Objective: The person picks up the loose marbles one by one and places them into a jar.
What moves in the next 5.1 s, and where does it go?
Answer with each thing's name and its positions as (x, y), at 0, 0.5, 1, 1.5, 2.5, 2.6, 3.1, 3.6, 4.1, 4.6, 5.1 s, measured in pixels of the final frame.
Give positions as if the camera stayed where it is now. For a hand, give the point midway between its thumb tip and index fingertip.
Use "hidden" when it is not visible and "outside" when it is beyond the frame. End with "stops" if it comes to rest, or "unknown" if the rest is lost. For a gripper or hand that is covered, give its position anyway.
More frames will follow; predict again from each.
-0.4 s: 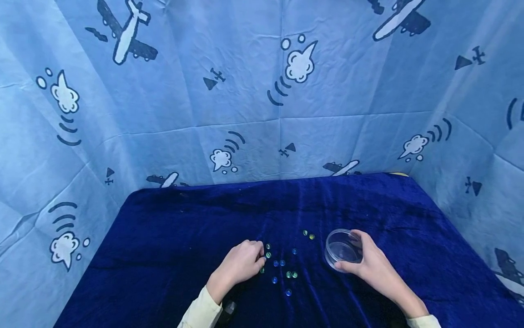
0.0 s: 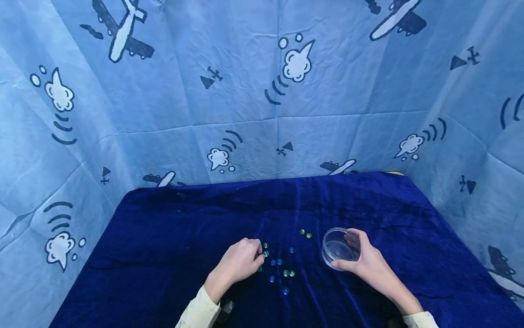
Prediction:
blue glass marble: hidden (287, 242) (314, 241) (331, 242) (337, 244) (337, 244) (338, 244) (337, 245) hidden hidden hidden
left hand: (272, 256) (296, 243) (325, 240) (341, 241) (347, 243) (347, 244) (348, 244) (347, 243) (345, 241) (333, 236) (309, 231)

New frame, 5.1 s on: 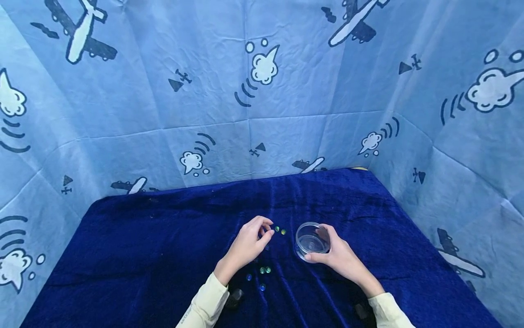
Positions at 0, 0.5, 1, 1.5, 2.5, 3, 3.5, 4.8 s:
green glass marble: (242, 245) (242, 245) hidden hidden (244, 247) (243, 241) (252, 237) (294, 231)
left hand: (283, 227) (260, 231) (254, 241) (256, 246) (256, 247) (257, 241) (265, 236) (305, 230)

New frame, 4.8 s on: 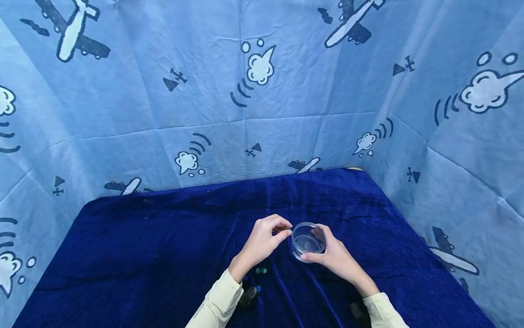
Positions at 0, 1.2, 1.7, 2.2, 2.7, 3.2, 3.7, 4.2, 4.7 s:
green glass marble: (290, 231) (298, 234) (299, 235) (301, 236) hidden hidden hidden hidden hidden
left hand: (301, 229) (311, 233) (311, 233) (313, 233) (314, 235) (316, 235) (317, 235) (313, 233) (300, 229)

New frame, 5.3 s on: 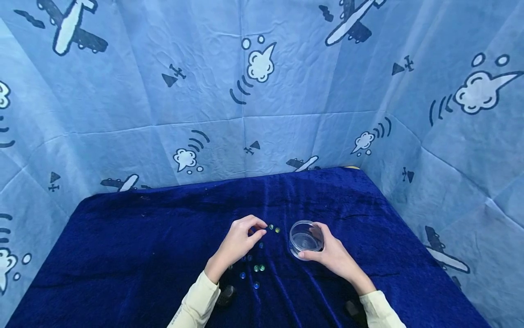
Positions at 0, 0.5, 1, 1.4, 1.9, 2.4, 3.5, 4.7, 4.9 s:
green glass marble: (239, 255) (239, 255) (239, 255) (239, 256) (239, 255) (247, 247) (290, 235) (305, 239) (308, 238)
left hand: (276, 228) (262, 238) (259, 250) (253, 255) (253, 256) (259, 248) (302, 234) (318, 237) (320, 237)

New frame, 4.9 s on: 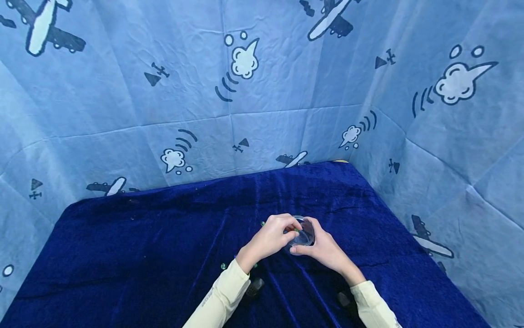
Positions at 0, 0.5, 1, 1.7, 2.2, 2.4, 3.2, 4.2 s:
left hand: (309, 231) (313, 231) (314, 232) (316, 234) (314, 232) (310, 229) (280, 233) (245, 255)

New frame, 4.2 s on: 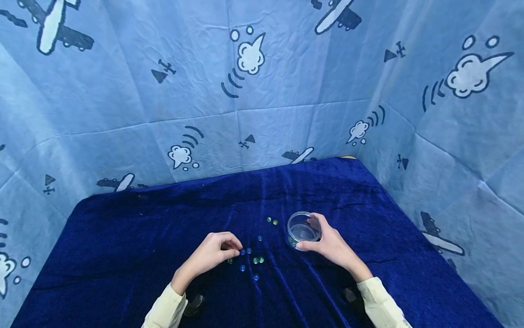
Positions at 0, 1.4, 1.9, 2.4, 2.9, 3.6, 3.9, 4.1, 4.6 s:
green glass marble: (230, 261) (232, 260) (246, 245) (281, 229) (293, 226) (301, 229) stops
left hand: (251, 251) (246, 259) (259, 245) (293, 228) (306, 225) (313, 228) stops

